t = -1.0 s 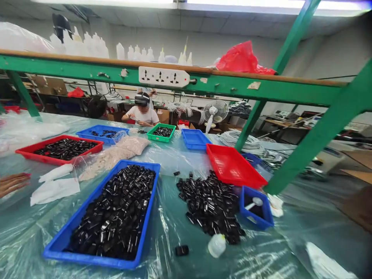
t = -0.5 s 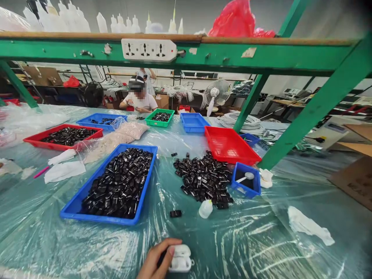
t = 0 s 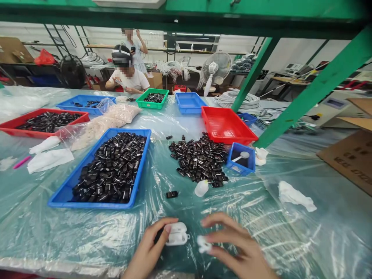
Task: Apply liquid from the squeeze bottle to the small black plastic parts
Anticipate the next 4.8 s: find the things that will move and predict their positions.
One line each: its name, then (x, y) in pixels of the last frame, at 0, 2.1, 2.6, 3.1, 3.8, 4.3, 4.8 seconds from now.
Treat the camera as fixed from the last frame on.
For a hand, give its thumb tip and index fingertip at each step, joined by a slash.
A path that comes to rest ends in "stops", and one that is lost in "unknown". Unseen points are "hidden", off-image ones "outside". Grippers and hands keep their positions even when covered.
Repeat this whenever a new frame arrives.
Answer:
small black plastic part: (171, 195) (171, 195) (171, 195) (171, 195) (172, 191) (160, 191) (153, 192)
right hand: (195, 251)/(189, 241) outside outside (240, 177)/(246, 178) (199, 192)/(200, 182) stops

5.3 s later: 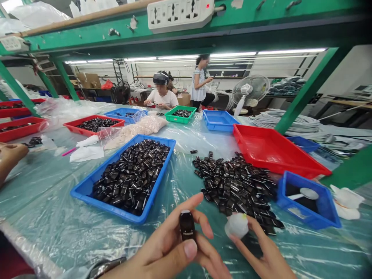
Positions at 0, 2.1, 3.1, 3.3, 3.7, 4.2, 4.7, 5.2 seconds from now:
translucent squeeze bottle with yellow nozzle: (237, 226) hidden hidden hidden (242, 255) (245, 247) (240, 240) (250, 243)
small black plastic part: (187, 226) (201, 247) (199, 246) (197, 248) (200, 246) (204, 243) (203, 240) (196, 222)
left hand: (197, 242)/(202, 192) (210, 261)/(214, 252) (212, 262)/(212, 249) (214, 265)/(212, 250) (208, 259)/(210, 253) (202, 248)/(211, 241) (204, 250)/(211, 239) (197, 229)/(203, 222)

